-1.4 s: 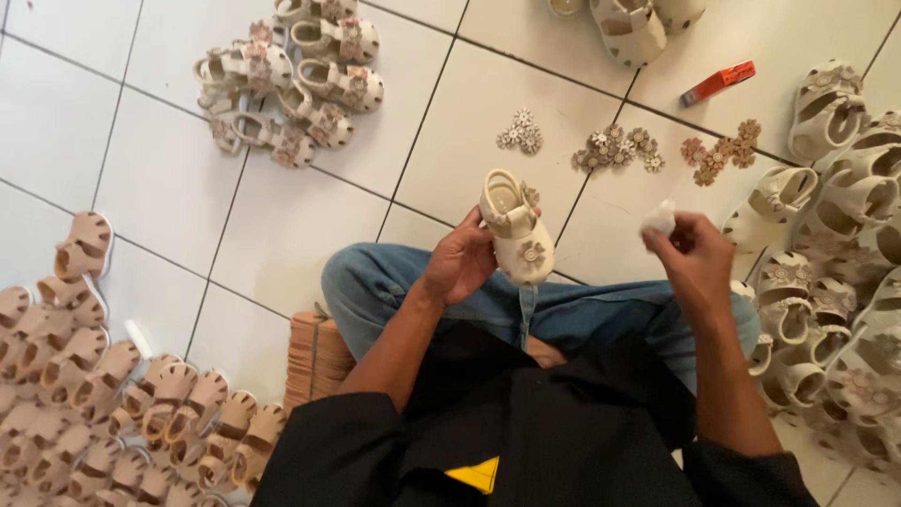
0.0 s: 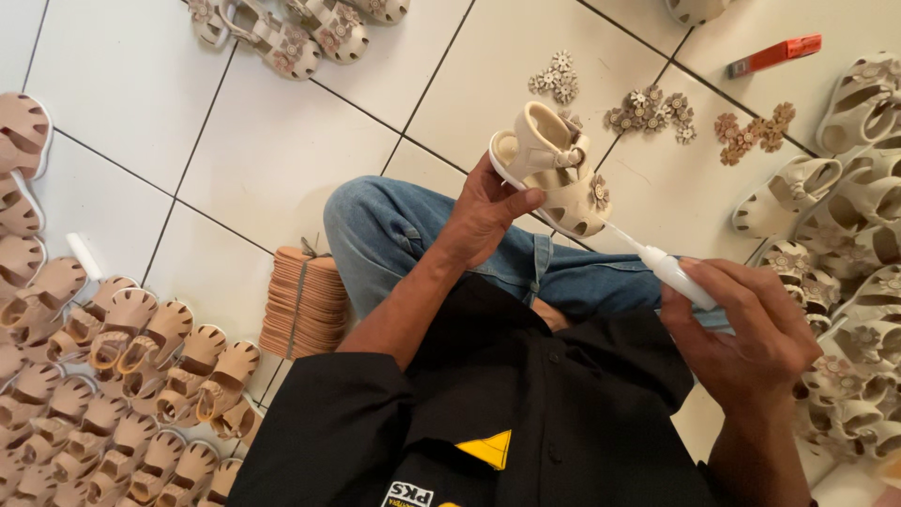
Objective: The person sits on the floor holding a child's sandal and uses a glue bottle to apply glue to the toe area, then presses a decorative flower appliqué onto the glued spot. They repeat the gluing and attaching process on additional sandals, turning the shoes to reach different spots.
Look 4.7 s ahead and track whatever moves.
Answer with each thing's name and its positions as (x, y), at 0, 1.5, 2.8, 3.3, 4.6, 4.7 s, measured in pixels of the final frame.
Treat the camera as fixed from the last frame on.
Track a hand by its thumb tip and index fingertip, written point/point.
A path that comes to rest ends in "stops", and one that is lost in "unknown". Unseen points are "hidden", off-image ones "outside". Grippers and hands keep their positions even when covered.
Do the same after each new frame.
cream child's sandal with flower appliqués: (555, 172) (548, 178) (538, 174) (538, 172) (520, 138) (519, 130)
white glue bottle: (676, 276) (674, 285) (669, 277) (660, 274) (636, 149) (633, 142)
left hand: (538, 195)/(534, 145) (532, 202)/(530, 152) (521, 194)/(520, 149) (521, 194)/(521, 149) (505, 153)/(505, 115) (502, 146)/(505, 109)
right hand: (675, 275)/(695, 259) (671, 287)/(689, 273) (659, 276)/(679, 264) (651, 275)/(672, 257) (640, 141)/(660, 136) (640, 133)/(661, 127)

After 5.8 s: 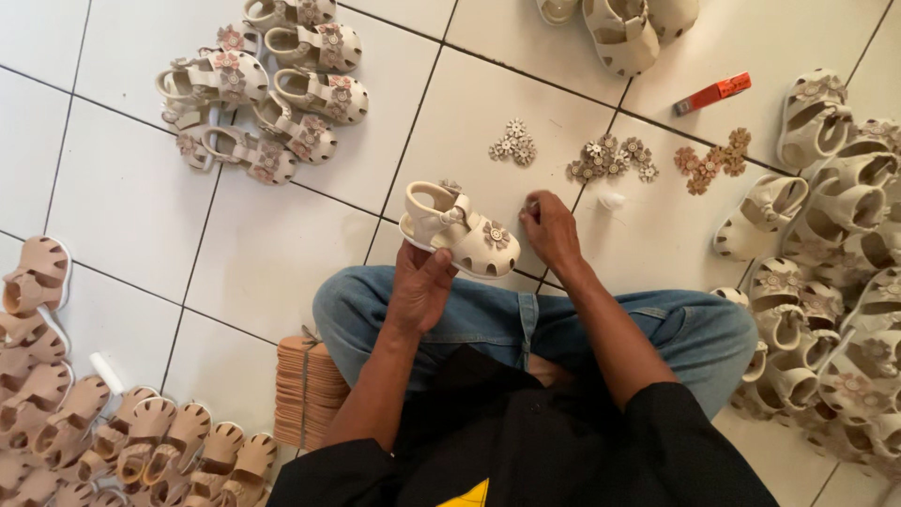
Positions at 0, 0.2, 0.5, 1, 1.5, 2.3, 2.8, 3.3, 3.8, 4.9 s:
cream child's sandal with flower appliqués: (460, 231) (463, 235) (463, 240) (457, 242) (469, 245) (493, 233) (482, 237) (481, 240) (487, 241) (529, 274)
small tan flower appliqué: (532, 207) (536, 223) (542, 254) (539, 255) (565, 260) (536, 272) (516, 274) (515, 274) (520, 276) hidden
left hand: (446, 249)/(442, 213) (450, 256)/(445, 218) (449, 262)/(443, 221) (440, 264)/(436, 223) (451, 267)/(450, 229) (485, 257)/(472, 209) (480, 267)/(463, 212) (480, 270)/(462, 215) (486, 274)/(467, 217) (507, 258)/(536, 230)
right hand: (520, 212)/(527, 200) (526, 220)/(530, 214) (545, 228)/(541, 214) (540, 257)/(544, 254) (577, 264)/(572, 245) (549, 276)/(548, 264) (528, 274)/(538, 276) (527, 274)/(535, 278) (530, 274)/(542, 282) (515, 319)/(527, 318)

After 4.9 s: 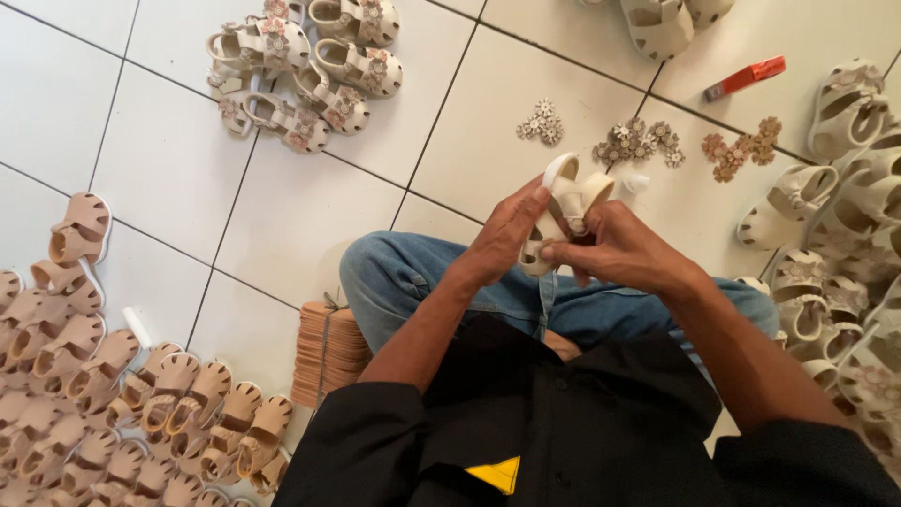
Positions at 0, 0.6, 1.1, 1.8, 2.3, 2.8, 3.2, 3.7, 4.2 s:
cream child's sandal with flower appliqués: (560, 211) (556, 222) (526, 186) (538, 190) (526, 187) stops
white glue bottle: (632, 186) (632, 186) (643, 183) (681, 282) (634, 281) (629, 280) (632, 280) stops
small tan flower appliqué: hidden (538, 255) (503, 209) hidden hidden hidden hidden hidden hidden
left hand: (542, 191)/(568, 174) (531, 198)/(562, 195) (497, 165)/(546, 168) (508, 180)/(548, 176) (493, 182)/(527, 174) stops
right hand: (545, 253)/(556, 256) (563, 256)/(565, 237) (625, 179)/(652, 164) (671, 286)/(689, 267) (622, 287)/(637, 266) (613, 287)/(628, 267) (619, 288)/(631, 264) (626, 290)/(638, 273) (619, 291)/(631, 270)

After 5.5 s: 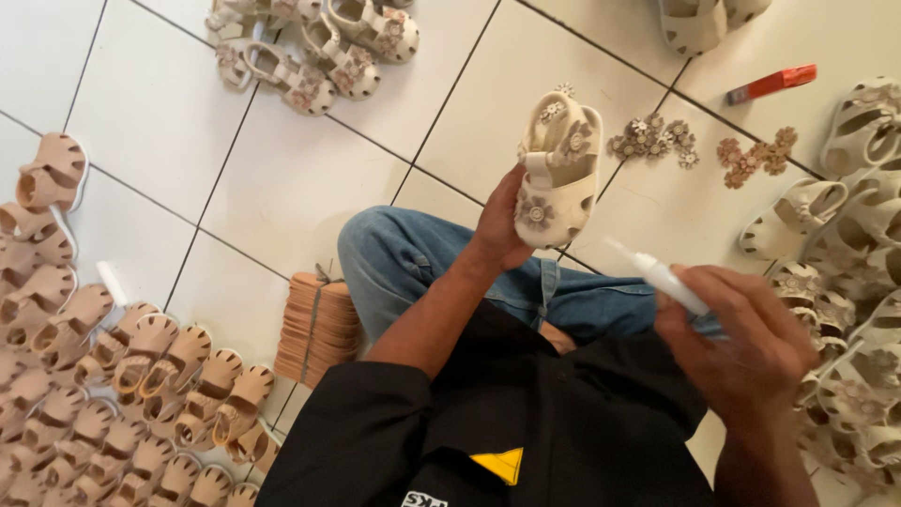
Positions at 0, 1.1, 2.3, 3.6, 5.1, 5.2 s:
cream child's sandal with flower appliqués: (558, 173) (513, 147) (568, 185) (569, 186) (584, 251) (585, 253)
white glue bottle: (670, 283) (639, 164) stops
pink flower appliqué: (735, 177) (760, 162) (644, 231) (582, 226) hidden hidden
left hand: (522, 162)/(562, 157) (488, 142)/(525, 133) (534, 173)/(582, 173) (531, 166)/(573, 168) (578, 206)/(598, 233) (579, 209)/(601, 236)
right hand: (667, 285)/(687, 268) (722, 157)/(744, 148) (660, 236)/(648, 233) (594, 228)/(594, 232) (569, 294)/(569, 293) (567, 295)/(568, 290)

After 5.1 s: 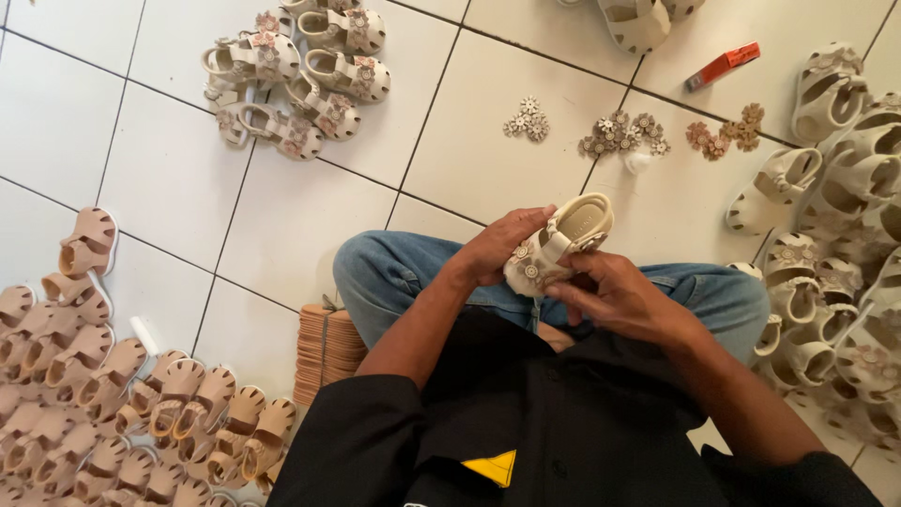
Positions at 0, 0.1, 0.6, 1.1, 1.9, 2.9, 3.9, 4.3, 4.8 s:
cream child's sandal with flower appliqués: (558, 246) (558, 246) (552, 226) (526, 182) (536, 220) (275, 106) (274, 131) stops
pink flower appliqué: hidden hidden (546, 271) (522, 231) hidden hidden hidden hidden hidden
plain cream child's sandal: (635, 20) (635, 20) (635, 20) (635, 20) (635, 20) (635, 20) (556, 34) (492, 190) (485, 250)
left hand: (549, 207)/(573, 230) (549, 210)/(576, 232) (524, 198)/(558, 218) (464, 184)/(502, 173) (492, 212)/(524, 236) (210, 115)/(230, 106) (443, 109)/(453, 100) (446, 151)/(453, 147) (444, 253)/(452, 263)
right hand: (553, 289)/(554, 289) (550, 290)/(551, 286) (549, 275)/(547, 259) (523, 250)/(529, 224) (517, 286)/(510, 280) (518, 241)/(507, 231) (548, 6)/(553, 6) (484, 175)/(483, 168) (459, 278)/(453, 272)

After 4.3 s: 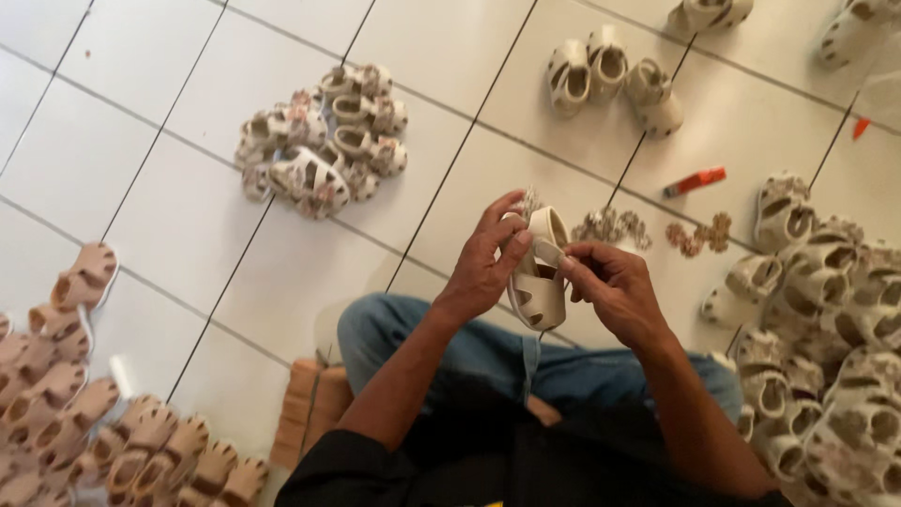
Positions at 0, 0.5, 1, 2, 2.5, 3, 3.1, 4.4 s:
plain cream child's sandal: (536, 269) (530, 326) (533, 332) (552, 350) (544, 368) (542, 378) (543, 371) (539, 371)
left hand: (529, 235)/(532, 231) (525, 343)/(527, 353) (520, 331)/(526, 338) (540, 391)/(535, 383) (537, 419)/(539, 387) (526, 426)/(540, 401) (514, 403)/(533, 372) (517, 416)/(522, 415)
right hand: (563, 262)/(557, 254) (539, 373)/(539, 367) (563, 407)/(564, 399) (559, 390)/(566, 380) (550, 419)/(563, 409) (565, 441)/(568, 426) (564, 432)/(568, 416) (546, 435)/(539, 409)

